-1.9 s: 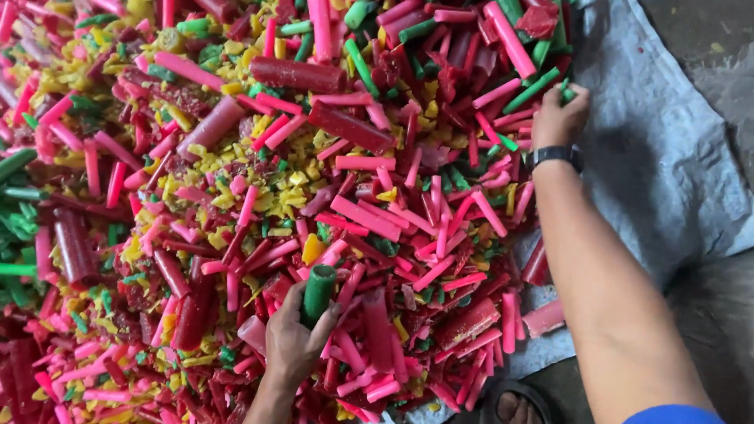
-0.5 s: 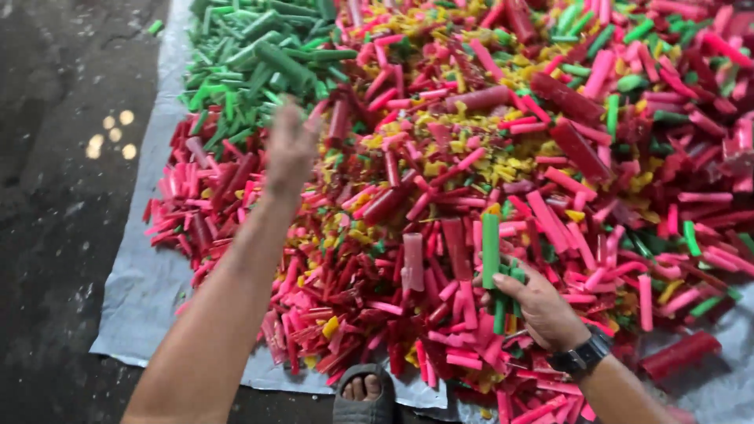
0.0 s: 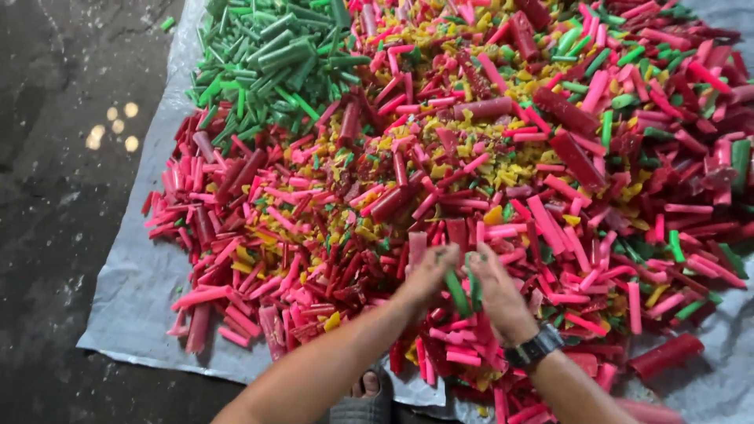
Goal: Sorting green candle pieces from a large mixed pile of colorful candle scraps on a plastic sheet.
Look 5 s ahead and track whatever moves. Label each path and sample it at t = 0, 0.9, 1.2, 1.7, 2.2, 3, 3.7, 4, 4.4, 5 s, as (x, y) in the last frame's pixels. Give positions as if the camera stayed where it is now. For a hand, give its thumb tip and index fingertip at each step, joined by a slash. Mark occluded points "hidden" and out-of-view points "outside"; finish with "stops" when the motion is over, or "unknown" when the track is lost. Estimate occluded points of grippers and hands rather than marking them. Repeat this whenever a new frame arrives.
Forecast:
bunch of thin green candle pieces: hidden hidden hidden (636, 197) (640, 232) (646, 207) (653, 219) (646, 197) (670, 194) (613, 235)
bunch of green candle pieces: hidden hidden hidden hidden hidden (589, 209) (574, 211) (570, 198) (511, 189) (495, 197)
left hand: (455, 245)/(452, 247) (268, 160)/(271, 162) (473, 230)/(477, 208) (541, 207)/(539, 206) (584, 220)/(580, 212) (595, 210)/(581, 200) (575, 220)/(563, 212) (580, 192)/(571, 194) (521, 169)/(523, 171) (506, 184)/(499, 182)
right hand: (475, 262)/(481, 244) (595, 253)/(601, 239) (560, 220)/(578, 210) (656, 198)/(641, 198) (649, 215)/(649, 216) (647, 215)/(653, 208) (641, 212)/(640, 213) (640, 207)/(643, 194) (672, 202)/(682, 199) (629, 238)/(626, 229)

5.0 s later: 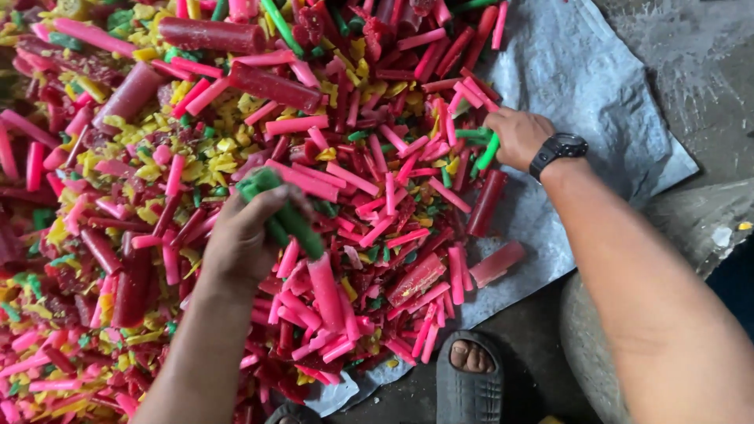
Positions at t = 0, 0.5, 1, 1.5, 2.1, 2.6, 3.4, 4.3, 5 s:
bunch of thin green candle pieces: (482, 144) (499, 173) (500, 194) (530, 182) (300, 239) hidden hidden hidden hidden
bunch of green candle pieces: (280, 212) (207, 305) (259, 342) (229, 391) outside hidden hidden hidden hidden
left hand: (282, 191)/(280, 187) (209, 286)/(207, 274) (281, 332)/(279, 304) (242, 373)/(251, 340) outside (31, 311)/(74, 306) (182, 350)/(125, 306) (193, 339)/(137, 295) (191, 339)/(142, 294)
right hand: (498, 141)/(493, 131) (516, 186)/(516, 169) (507, 220)/(521, 211) (524, 206)/(537, 199) (293, 239)/(290, 240) (85, 82)/(142, 55) (435, 213)/(437, 194) (396, 186)/(388, 169) (425, 191)/(431, 188)

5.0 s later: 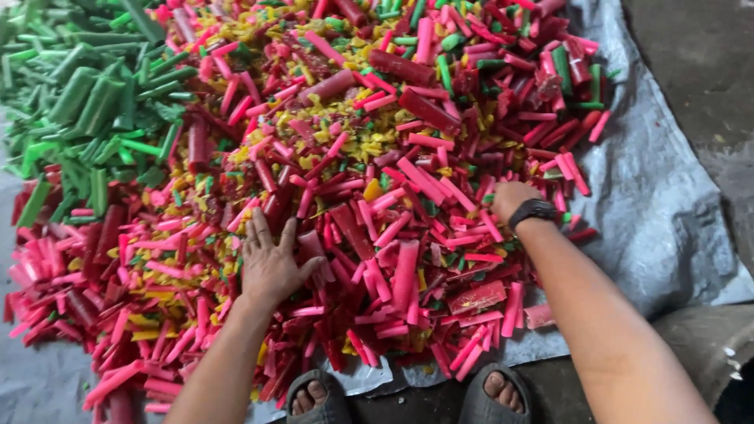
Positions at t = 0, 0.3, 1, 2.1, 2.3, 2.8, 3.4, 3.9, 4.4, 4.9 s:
bunch of green candle sticks: hidden (523, 189) (431, 256) (134, 188) hidden hidden hidden hidden hidden hidden
dark red candle piece: (579, 279) (579, 279) (579, 279) (579, 279) (579, 279) (579, 279) (530, 218) (552, 251) (558, 251) (540, 236)
thick pink candle piece: (404, 276) (404, 276) (404, 276) (404, 276) (404, 276) (404, 276) (386, 230) (321, 168) (360, 181) (360, 181)
left hand: (322, 261)/(289, 222) (325, 267)/(294, 226) (419, 230)/(429, 232) (128, 177)/(147, 176) unknown
right hand: (496, 199)/(499, 199) (515, 182)/(518, 187) (427, 268)/(424, 253) (537, 197)/(542, 188) (483, 228)/(481, 217) (582, 259)/(605, 242) (482, 238)/(483, 214) (447, 245)/(438, 231) (549, 256)/(567, 246) (481, 201)/(480, 186)

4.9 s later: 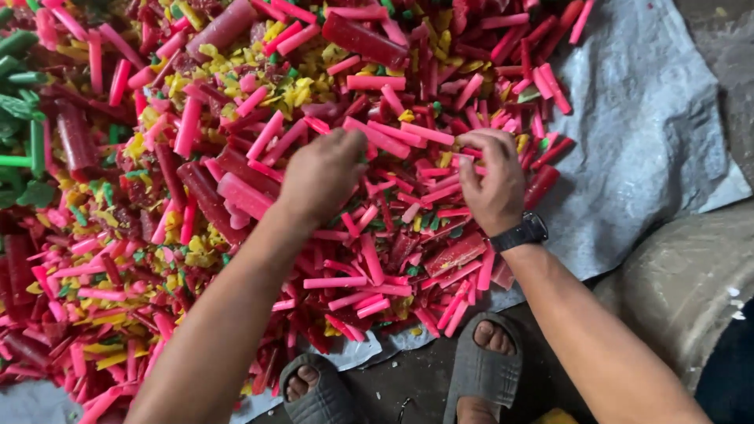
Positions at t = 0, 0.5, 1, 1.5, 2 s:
bunch of small green candle pieces: hidden (316, 214) (300, 233) (283, 253) (265, 274)
short bright green candle piece: hidden hidden hidden (524, 149) (289, 262)
left hand: (360, 165)/(357, 149) (317, 175)/(322, 167) (363, 197)/(355, 192) (379, 218)/(381, 208) (282, 283)/(285, 284)
right hand: (463, 158)/(460, 139) (410, 187)/(400, 175) (404, 193)/(401, 181) (535, 103)/(513, 120) (451, 112)/(447, 95)

